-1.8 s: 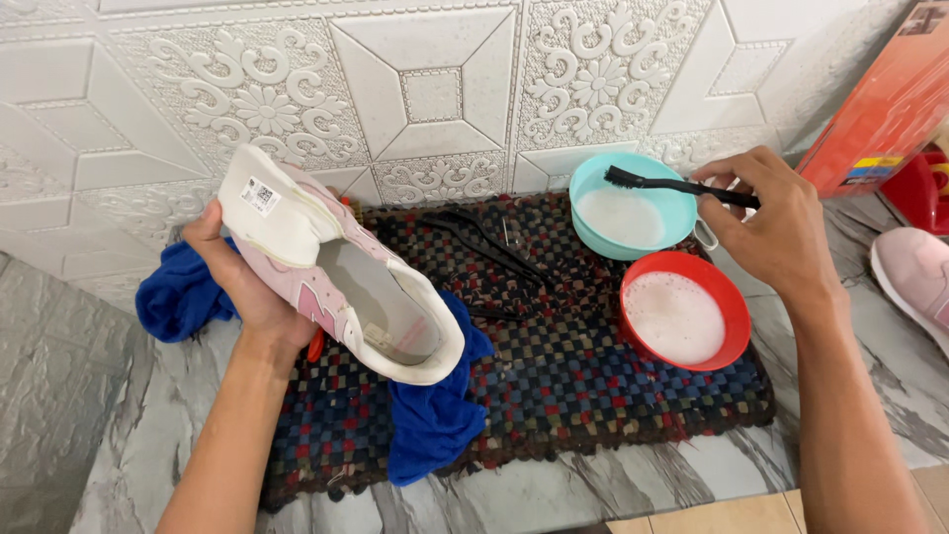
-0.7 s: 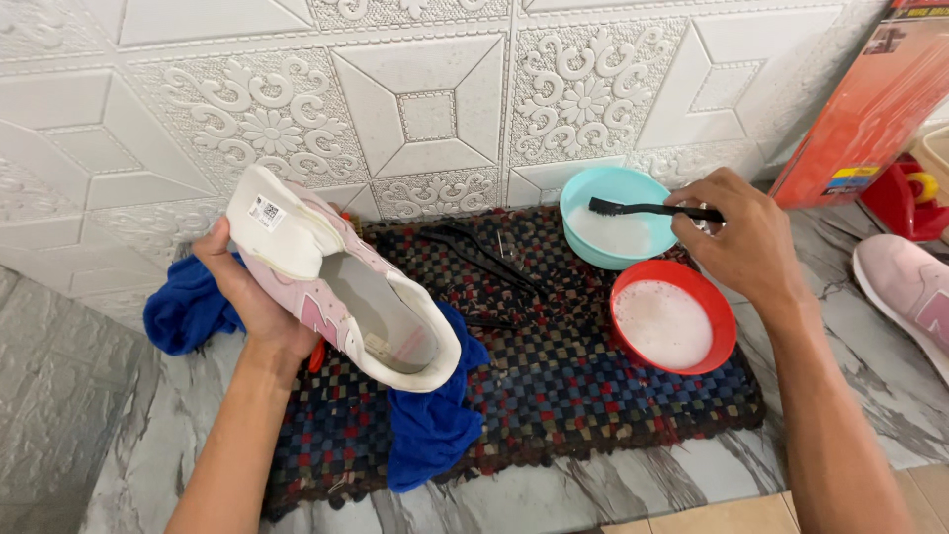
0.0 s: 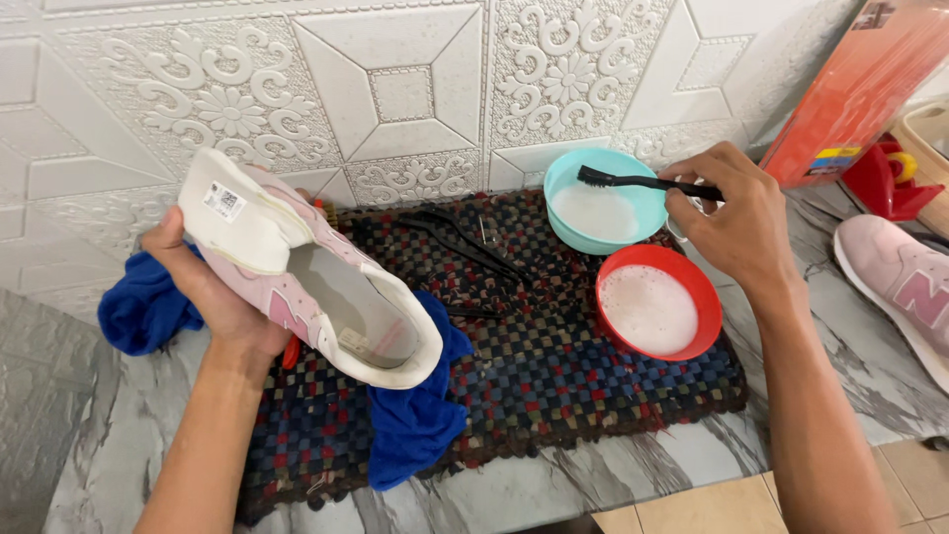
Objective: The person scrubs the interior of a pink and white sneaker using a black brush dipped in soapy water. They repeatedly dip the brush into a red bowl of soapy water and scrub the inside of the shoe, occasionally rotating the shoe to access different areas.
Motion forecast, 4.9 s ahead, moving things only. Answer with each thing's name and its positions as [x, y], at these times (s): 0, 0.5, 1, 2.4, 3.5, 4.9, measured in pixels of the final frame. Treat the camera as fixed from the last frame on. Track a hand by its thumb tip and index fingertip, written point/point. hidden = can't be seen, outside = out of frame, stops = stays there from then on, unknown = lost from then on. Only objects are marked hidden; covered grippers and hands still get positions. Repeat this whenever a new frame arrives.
black scrubbing brush: [649, 182] [648, 184] [690, 149] [699, 297] [575, 313] [499, 270]
left hand: [173, 221]/[263, 199] [177, 223]/[262, 198] [172, 224]/[266, 205] [180, 225]/[259, 201] [181, 228]/[242, 194] [175, 239]/[235, 186]
right hand: [686, 203]/[665, 185] [681, 202]/[663, 186] [718, 176]/[706, 158] [733, 325]/[724, 291] [617, 323]/[594, 310] [521, 292]/[519, 277]

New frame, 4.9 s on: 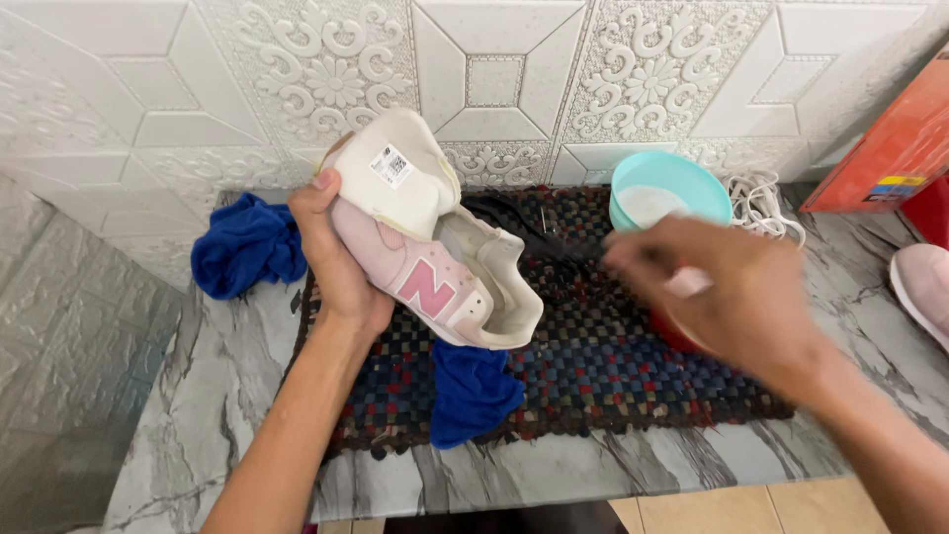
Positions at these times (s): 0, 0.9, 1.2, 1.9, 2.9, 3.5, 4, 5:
pink and white sneaker: [427, 237] [430, 234] [456, 256] [444, 311] [430, 292] [437, 294] [419, 294] [439, 286]
black scrubbing brush: [596, 252] [785, 226] [761, 316] [614, 356] [733, 280] [765, 298] [774, 303] [532, 350]
left hand: [325, 186]/[368, 147] [318, 200]/[357, 166] [354, 218]/[398, 167] [334, 330]/[370, 235] [312, 278]/[366, 207] [319, 319]/[355, 228] [299, 311]/[341, 221] [334, 299]/[383, 221]
right hand: [615, 275]/[615, 260] [815, 239]/[812, 220] [785, 333]/[785, 310] [647, 398]/[624, 359] [755, 308]/[757, 289] [781, 324]/[777, 302] [802, 332]/[795, 310] [550, 383]/[530, 349]

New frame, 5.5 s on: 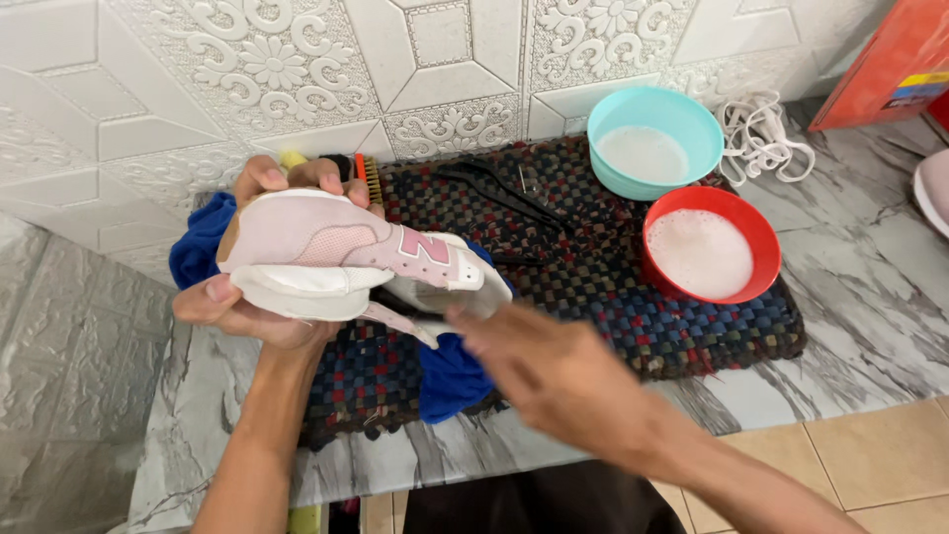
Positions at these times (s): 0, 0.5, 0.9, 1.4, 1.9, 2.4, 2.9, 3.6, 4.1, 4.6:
pink and white sneaker: [360, 264] [330, 224] [376, 224] [368, 229] [378, 231] [370, 232] [364, 233] [361, 233] [372, 222] [383, 217]
black scrubbing brush: [449, 317] [749, 235] [751, 261] [752, 251] [468, 328] [456, 291] [446, 327] [510, 320] [753, 248] [724, 270]
left hand: [234, 287]/[284, 198] [159, 187]/[242, 117] [265, 156]/[346, 114] [245, 170]/[327, 123] [245, 185]/[327, 137] [245, 192]/[321, 141] [236, 193]/[319, 145] [237, 186]/[320, 144] [242, 173]/[321, 136] [258, 171]/[306, 171]
right hand: [483, 359]/[448, 330] [770, 255]/[763, 236] [771, 285]/[768, 264] [784, 278]/[762, 252] [506, 369]/[474, 334] [480, 328]/[456, 292] [470, 369]/[453, 335] [572, 350]/[528, 325] [777, 275]/[764, 241] [753, 316]/[746, 272]

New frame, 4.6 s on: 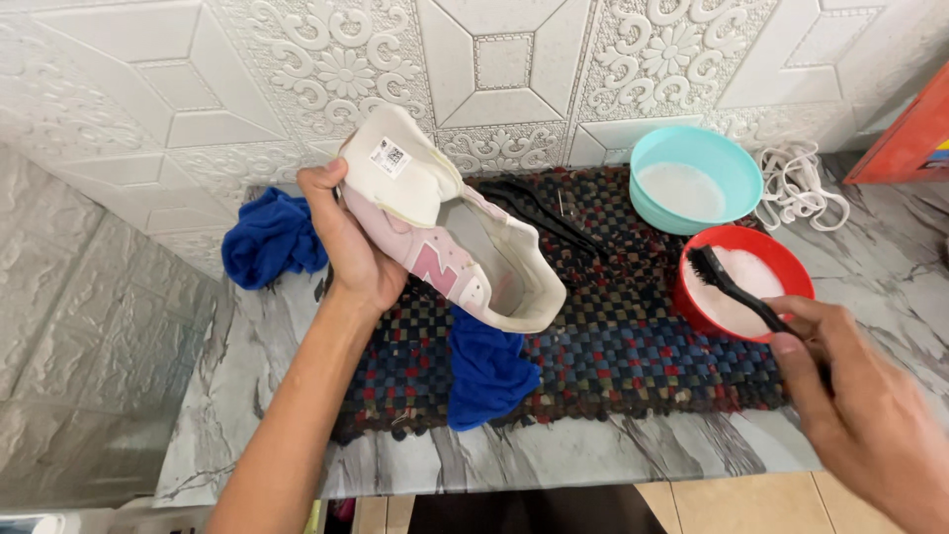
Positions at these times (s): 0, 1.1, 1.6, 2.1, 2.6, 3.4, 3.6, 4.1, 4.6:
pink and white sneaker: [442, 225] [441, 218] [442, 217] [446, 213] [482, 210] [457, 213] stops
black scrubbing brush: [761, 309] [544, 354] [779, 303] [825, 260] [579, 249] [534, 305] [550, 268] [698, 167] [720, 178]
left hand: [336, 172]/[378, 176] [334, 173]/[376, 178] [338, 169]/[378, 166] [349, 154]/[394, 152] [404, 128]/[446, 142] [374, 141]/[417, 157] [377, 139]/[413, 171] [376, 141]/[414, 155] [375, 142]/[426, 145]
right hand: [788, 355]/[782, 312] [570, 402]/[551, 356] [795, 329]/[792, 307] [862, 302]/[858, 274] [596, 270]/[584, 253] [556, 322]/[541, 311] [559, 280]/[574, 294] [724, 185]/[704, 166] [738, 190]/[724, 184]

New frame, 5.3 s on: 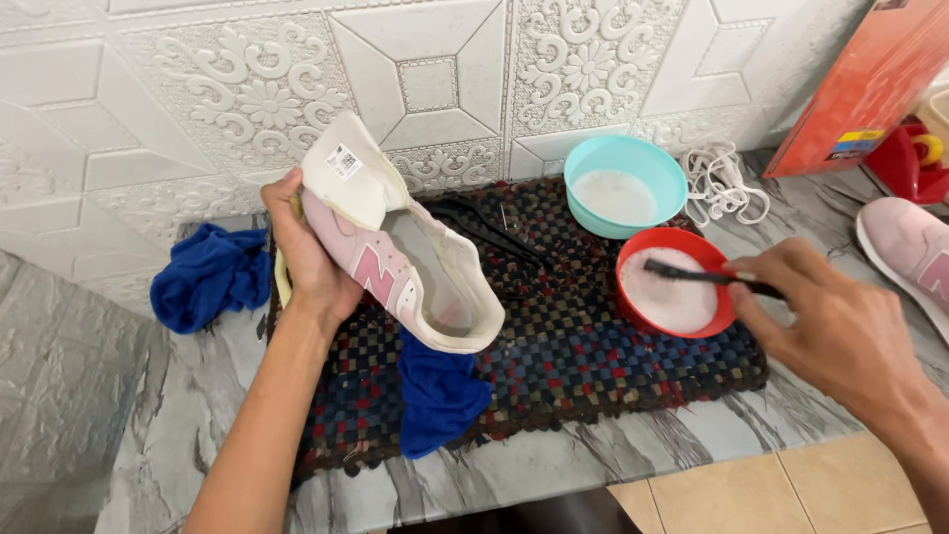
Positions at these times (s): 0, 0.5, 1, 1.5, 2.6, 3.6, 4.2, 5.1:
pink and white sneaker: [393, 237] [396, 238] [397, 242] [394, 241] [370, 254] [362, 255] [372, 264] [371, 256]
black scrubbing brush: [713, 277] [726, 264] [519, 295] [490, 327] [491, 353] [698, 288] [542, 339] [474, 346]
left hand: [296, 181]/[334, 183] [291, 184]/[336, 177] [291, 188]/[334, 178] [290, 189]/[332, 215] [222, 270]/[280, 172] [233, 240]/[305, 170] [257, 262]/[316, 182] [262, 247]/[316, 176]
right hand: [738, 305]/[735, 279] [767, 293]/[740, 268] [541, 323]/[530, 307] [499, 358]/[495, 340] [501, 386]/[478, 352] [708, 308]/[705, 287] [577, 382]/[552, 341] [507, 388]/[482, 351]

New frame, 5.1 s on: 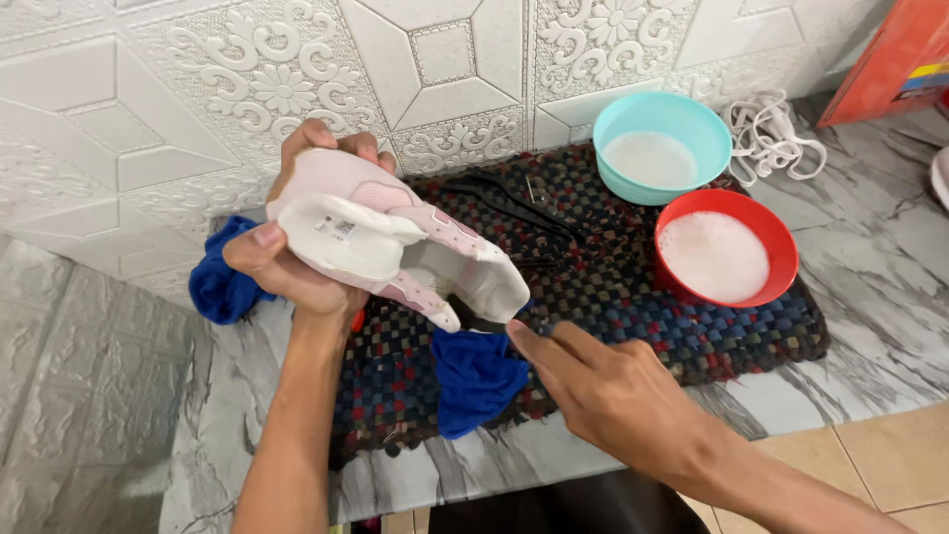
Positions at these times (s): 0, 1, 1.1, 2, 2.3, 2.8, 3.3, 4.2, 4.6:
pink and white sneaker: [394, 240] [370, 224] [376, 227] [387, 212] [387, 206] [388, 209] [381, 212] [387, 209] [373, 208]
black scrubbing brush: [507, 328] [711, 127] [702, 132] [778, 243] [760, 258] [547, 293] [520, 307] [542, 291] [562, 278]
left hand: [282, 238]/[332, 159] [233, 214]/[288, 140] [239, 210]/[299, 141] [262, 190]/[294, 151] [265, 189]/[294, 159] [268, 201]/[293, 155] [260, 198]/[286, 169] [271, 198]/[286, 150] [262, 196]/[282, 158]
right hand: [544, 369]/[515, 333] [731, 143]/[729, 126] [721, 145]/[719, 132] [818, 279]/[804, 246] [795, 303]/[790, 262] [571, 339]/[554, 299] [539, 362]/[527, 318] [562, 342]/[550, 294] [586, 329]/[575, 288]

